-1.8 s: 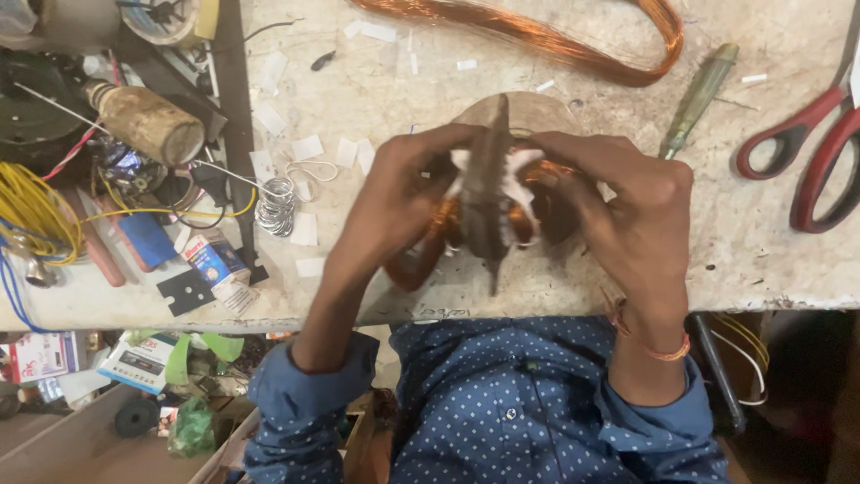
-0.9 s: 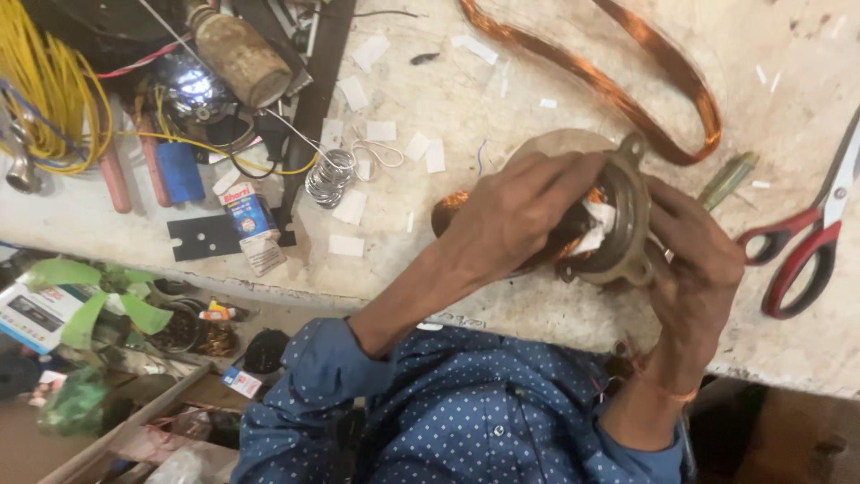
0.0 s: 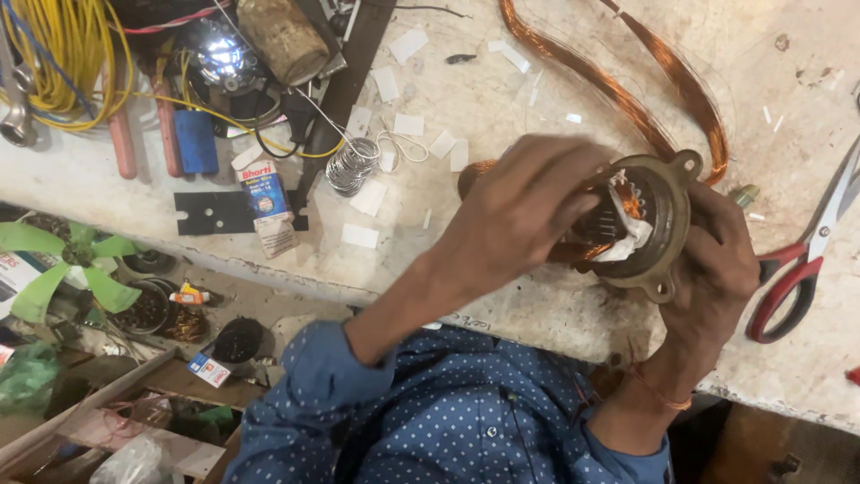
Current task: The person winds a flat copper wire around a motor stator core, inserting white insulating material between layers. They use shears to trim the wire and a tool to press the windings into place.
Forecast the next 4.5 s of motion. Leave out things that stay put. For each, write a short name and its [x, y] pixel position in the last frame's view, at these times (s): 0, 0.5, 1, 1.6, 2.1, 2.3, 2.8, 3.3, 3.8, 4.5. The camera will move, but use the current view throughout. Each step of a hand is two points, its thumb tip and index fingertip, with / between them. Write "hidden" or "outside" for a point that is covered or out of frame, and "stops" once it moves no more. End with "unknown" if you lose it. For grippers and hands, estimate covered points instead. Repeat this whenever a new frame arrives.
round metal motor stator: [632, 222] [628, 221] [623, 220] [611, 219] [637, 222] [640, 223] [631, 219] [617, 222] stops
small copper wire coil: [478, 180] [491, 183] [483, 171] [490, 184] [484, 175] [485, 173] [477, 157] [467, 149] [467, 161] [465, 166]
left hand: [599, 200]/[603, 158] [554, 256]/[585, 229] [514, 238]/[493, 227] [505, 215]/[506, 190] [553, 212]/[560, 194] [553, 211]/[558, 189] [529, 206]/[567, 143] [583, 184]/[694, 162] [579, 204]/[710, 158] [604, 168]/[712, 159]
right hand: [645, 228]/[665, 211] [635, 227]/[656, 206] [633, 227]/[645, 203] [647, 228]/[653, 204] [650, 232]/[663, 206] [649, 233]/[663, 206] [639, 219]/[654, 195] [664, 226]/[669, 231] [654, 223]/[660, 215] [644, 231]/[660, 226]

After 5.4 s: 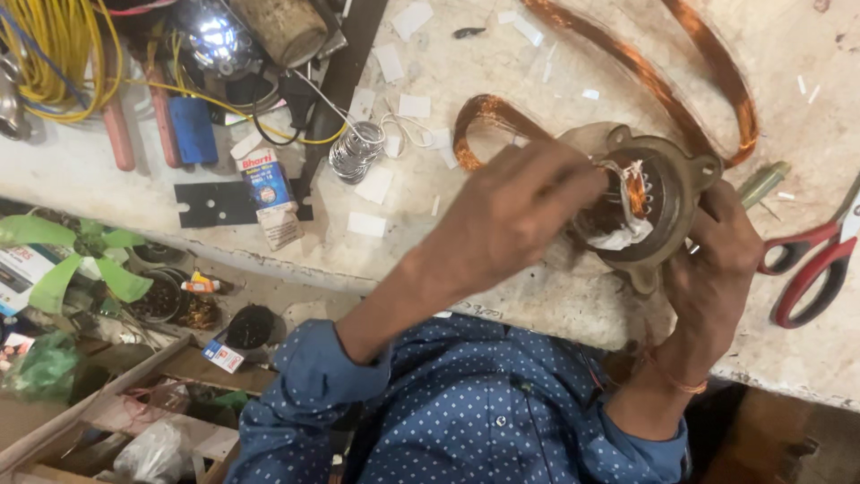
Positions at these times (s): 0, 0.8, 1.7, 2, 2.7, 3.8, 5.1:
round metal motor stator: [640, 204] [635, 200] [643, 202] [651, 202] [667, 199] [666, 190] [677, 185]
small copper wire coil: [494, 129] [484, 143] [493, 133] [494, 131] [523, 110] [516, 115] [525, 105]
left hand: [592, 208]/[605, 171] [580, 217]/[598, 202] [568, 218]/[588, 195] [588, 228]/[604, 207] [604, 205]/[620, 195] [599, 191]/[620, 174] [602, 183]/[593, 185]
right hand: [661, 210]/[671, 190] [639, 223]/[644, 200] [649, 225]/[661, 198] [656, 219]/[665, 182] [647, 210]/[680, 185] [660, 197]/[682, 165] [656, 199]/[682, 152]

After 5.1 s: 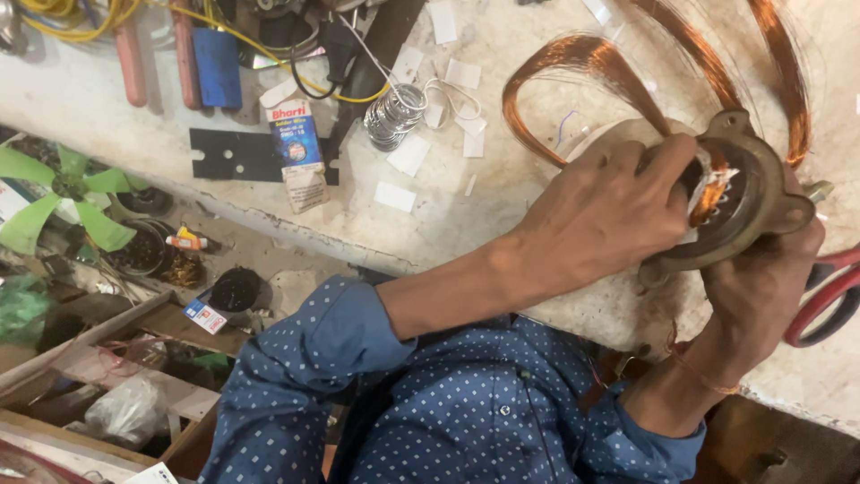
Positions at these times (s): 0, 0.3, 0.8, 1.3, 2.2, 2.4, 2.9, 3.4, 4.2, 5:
round metal motor stator: [720, 192] [721, 191] [718, 190] [724, 187] [694, 197] [690, 195] [694, 195] [682, 195] [658, 201] [659, 197]
small copper wire coil: [572, 89] [579, 76] [573, 75] [585, 60] [560, 82] [563, 74] [566, 79] [559, 81] [559, 86] [545, 87]
left hand: [641, 181]/[632, 182] [614, 182]/[622, 181] [637, 182]/[622, 189] [644, 185]/[636, 184] [638, 184]/[636, 179] [648, 178]/[645, 176] [664, 169]/[659, 167] [648, 170]/[646, 168] [609, 192]/[631, 173] [604, 188]/[615, 171]
right hand: [694, 204]/[730, 158] [694, 202]/[729, 166] [697, 198]/[722, 166] [699, 193]/[722, 162] [684, 214]/[691, 199] [677, 210]/[691, 204] [686, 223]/[696, 207] [661, 224]/[678, 190] [645, 231]/[663, 179] [646, 226]/[658, 193]

